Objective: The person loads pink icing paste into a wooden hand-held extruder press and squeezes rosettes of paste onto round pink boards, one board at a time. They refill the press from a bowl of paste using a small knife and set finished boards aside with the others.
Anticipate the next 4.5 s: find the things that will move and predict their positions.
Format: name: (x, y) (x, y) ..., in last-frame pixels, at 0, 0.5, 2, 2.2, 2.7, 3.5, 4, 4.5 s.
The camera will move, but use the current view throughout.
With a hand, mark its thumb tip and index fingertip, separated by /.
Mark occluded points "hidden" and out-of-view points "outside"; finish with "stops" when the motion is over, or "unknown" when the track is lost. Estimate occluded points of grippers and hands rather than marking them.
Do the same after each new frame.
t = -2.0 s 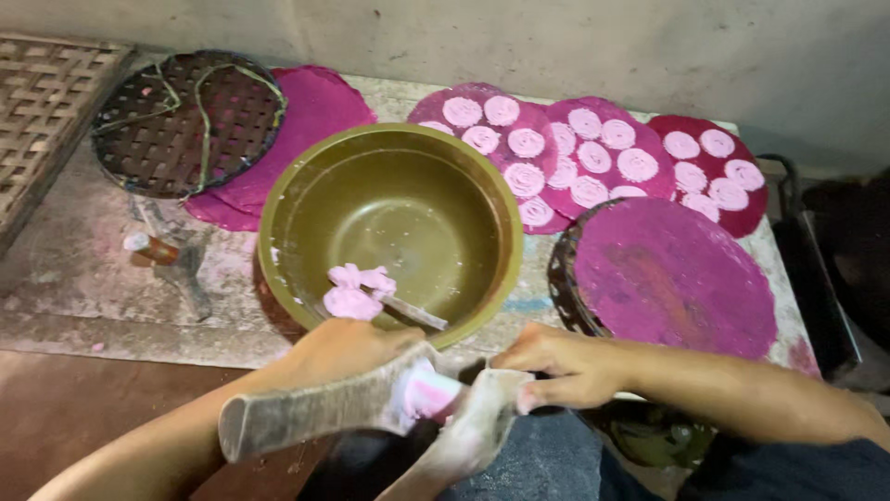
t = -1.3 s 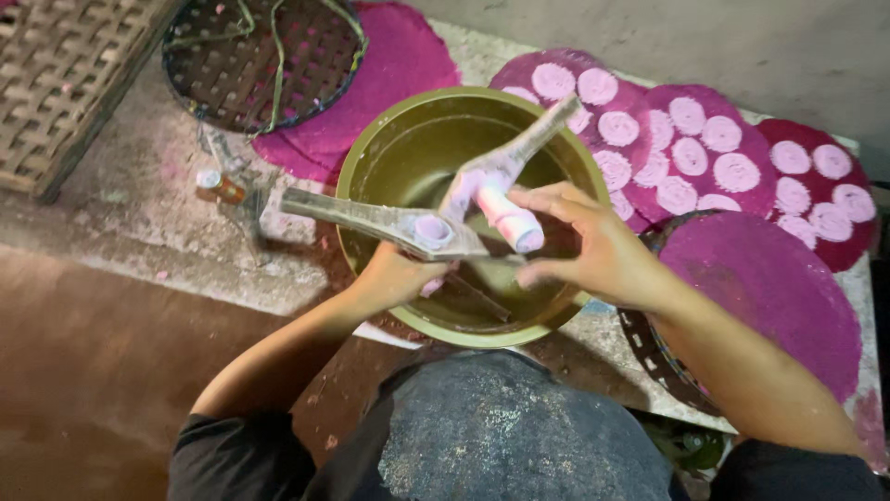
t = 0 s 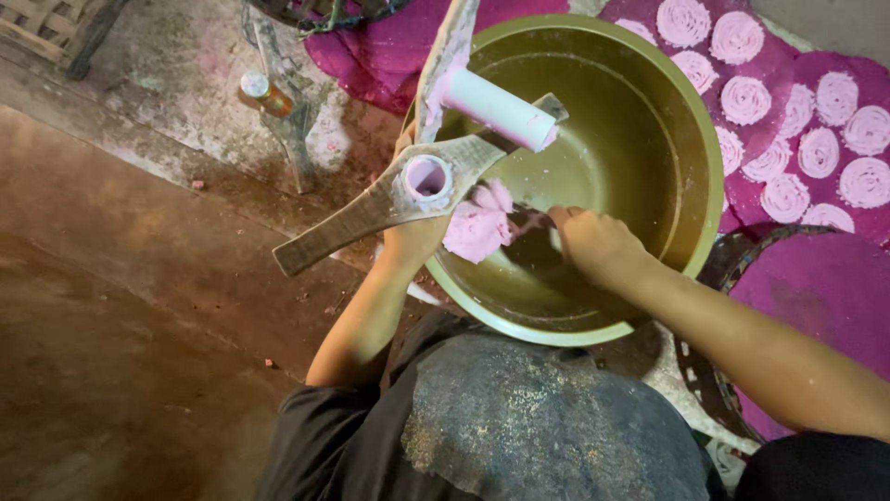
wooden extruder press: (431, 164) (438, 159) (496, 153) (521, 174) (516, 177) (492, 113) (384, 55) (574, 296)
small knife: (535, 216) (503, 266) (609, 207) (571, 218) (553, 207) (558, 164) (471, 224) hidden
left hand: (468, 172)/(446, 143) (467, 175)/(449, 145) (508, 173)/(505, 153) (526, 195)/(538, 159) (528, 205)/(541, 146) (495, 138)/(455, 47) (409, 112)/(410, 87) (510, 287)/(532, 256)
right hand: (564, 236)/(560, 226) (546, 301)/(515, 259) (725, 263)/(705, 238) (617, 248)/(603, 214) (583, 238)/(579, 217) (568, 202)/(566, 175) (484, 232)/(478, 211) (760, 454)/(844, 408)

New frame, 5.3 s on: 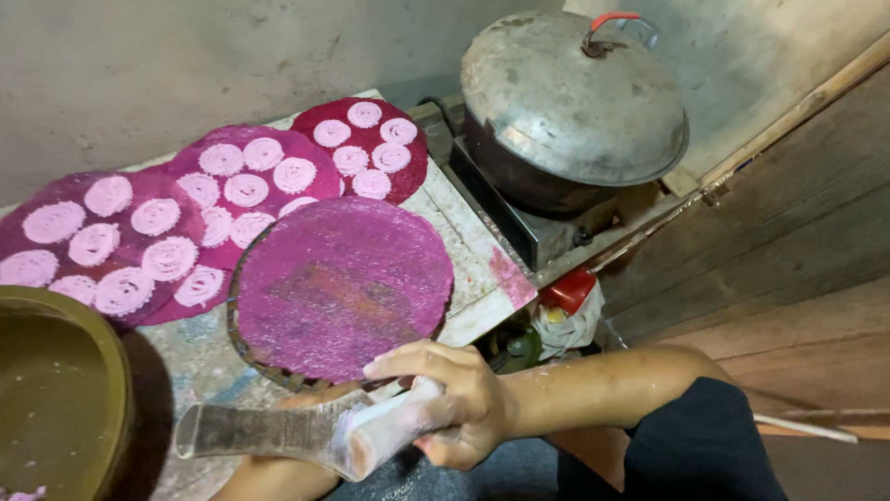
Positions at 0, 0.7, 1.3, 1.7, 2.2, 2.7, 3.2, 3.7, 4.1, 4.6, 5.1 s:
wooden extruder press: (348, 434) (215, 410) outside outside outside outside outside (125, 378) (342, 287) (349, 298) (350, 283)
left hand: (371, 431)/(381, 394) (235, 438)/(229, 392) outside outside outside outside outside outside (180, 273)/(206, 238) (221, 268)/(236, 265) (205, 259)/(228, 255)
right hand: (414, 440)/(399, 420) (337, 430)/(280, 361) outside/(85, 462) (234, 489)/(115, 444) outside/(114, 455) outside outside (246, 299)/(258, 342) (424, 274)/(421, 311) (411, 305)/(431, 349) (414, 290)/(434, 330)

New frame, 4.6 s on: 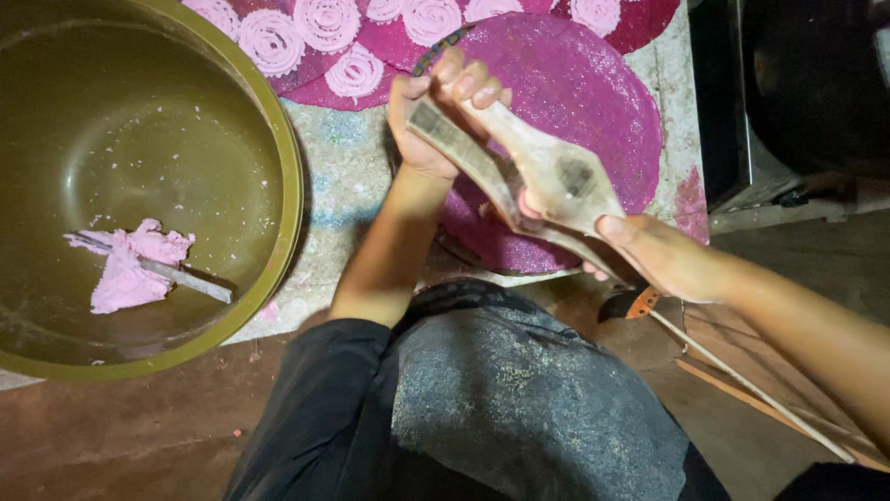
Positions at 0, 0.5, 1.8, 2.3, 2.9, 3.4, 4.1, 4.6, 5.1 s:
wooden extruder press: (549, 184) (577, 177) (553, 160) (603, 190) (626, 180) (657, 215) (679, 220) (674, 214) (615, 177)
left hand: (420, 79)/(438, 82) (420, 66)/(450, 74) (399, 16)/(438, 34) (473, 49)/(514, 67) (522, 195)/(528, 160) (489, 185)/(495, 176) (447, 211)/(467, 188) (444, 228)/(466, 206) (486, 145)/(492, 71)
right hand: (610, 220)/(593, 269) (642, 216)/(619, 259) (602, 201)/(592, 238) (658, 232)/(644, 276) (674, 236)/(628, 246) (704, 287)/(624, 250) (728, 300)/(638, 235) (726, 295)/(635, 231) (673, 232)/(600, 229)

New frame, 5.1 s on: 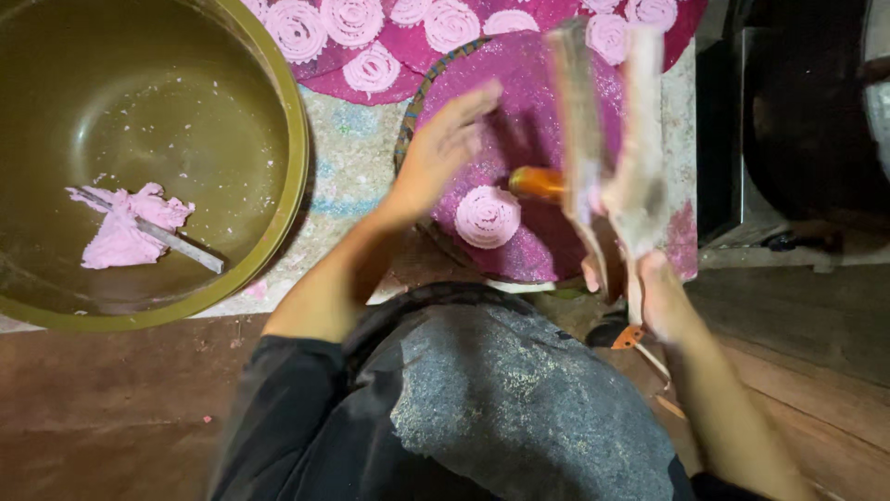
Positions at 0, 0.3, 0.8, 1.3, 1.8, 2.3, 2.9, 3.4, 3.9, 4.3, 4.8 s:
wooden extruder press: (605, 195) (545, 154) (507, 115) (514, 92) (497, 87) (511, 82) (534, 84) (523, 39) (491, 29) (476, 25) (531, 75)
left hand: (485, 150)/(498, 82) (384, 13)/(459, 22) (347, 10)/(396, 34) outside outside outside outside outside outside (416, 83)/(412, 46) (419, 178)/(420, 162)
right hand: (653, 250)/(587, 245) (608, 173)/(571, 212) (558, 147)/(565, 187) (577, 121)/(573, 164) (562, 119)/(558, 162) (571, 108)/(568, 151) (589, 108)/(584, 151) (581, 77)/(565, 108) (544, 68)/(533, 110) (528, 63)/(509, 93) (580, 120)/(537, 141)

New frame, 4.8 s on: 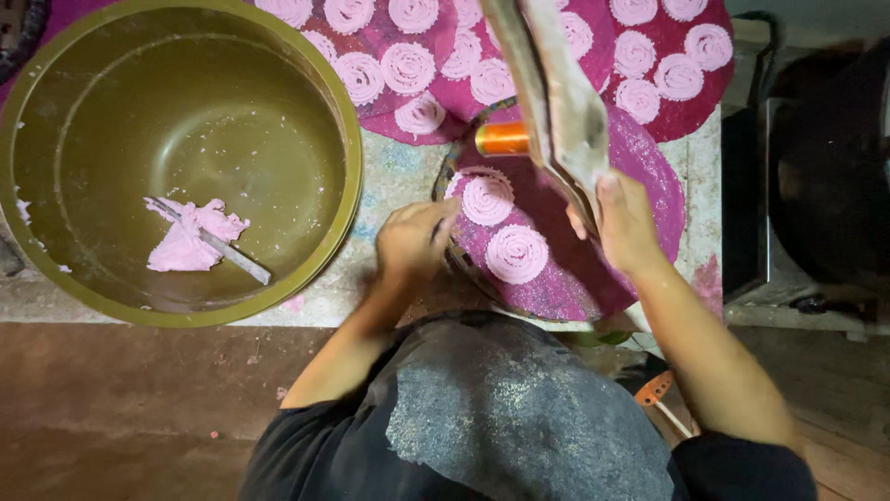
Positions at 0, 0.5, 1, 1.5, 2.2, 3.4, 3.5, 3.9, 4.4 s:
wooden extruder press: (567, 132) (621, 210) (650, 225) (658, 238) (672, 245) (534, 397) (517, 415) (285, 377) (166, 212)
left hand: (454, 216)/(457, 202) (444, 230)/(425, 214) (436, 222)/(433, 219) (446, 231)/(445, 218) (451, 225)/(439, 214) (531, 414)/(538, 373) (500, 444)/(510, 392) (267, 331)/(290, 299) (222, 248)/(241, 232)
right hand: (612, 176)/(569, 191) (659, 266)/(599, 250) (678, 285)/(619, 263) (685, 294)/(623, 272) (695, 302)/(634, 278) (610, 414)/(595, 339) (603, 444)/(582, 364) (368, 435)/(396, 390) (202, 203)/(125, 150)

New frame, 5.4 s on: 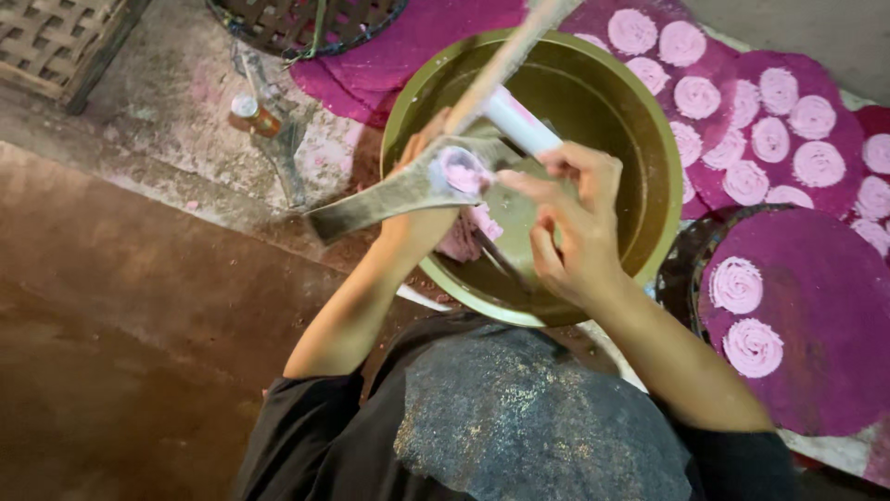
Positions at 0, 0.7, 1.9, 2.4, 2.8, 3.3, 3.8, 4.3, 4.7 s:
wooden extruder press: (459, 160) (434, 160) (503, 197) (463, 123) (476, 95) (506, 162) (489, 161) (442, 110) (397, 62)
small knife: (494, 255) (521, 199) (532, 214) (506, 177) (531, 171) (543, 182) (542, 185) (533, 135) (487, 196)
left hand: (476, 174)/(463, 140) (454, 172)/(435, 136) (523, 220)/(524, 176) (466, 144)/(456, 90) (477, 126)/(455, 56) (497, 184)/(495, 109) (499, 192)/(502, 131) (461, 138)/(436, 72) (414, 99)/(381, 37)
right hand: (540, 221)/(512, 191) (553, 206)/(531, 201) (557, 250)/(565, 243) (533, 223)/(529, 174) (543, 198)/(544, 168) (574, 196)/(574, 202) (608, 203)/(582, 172) (589, 193)/(571, 159) (513, 239)/(501, 214)

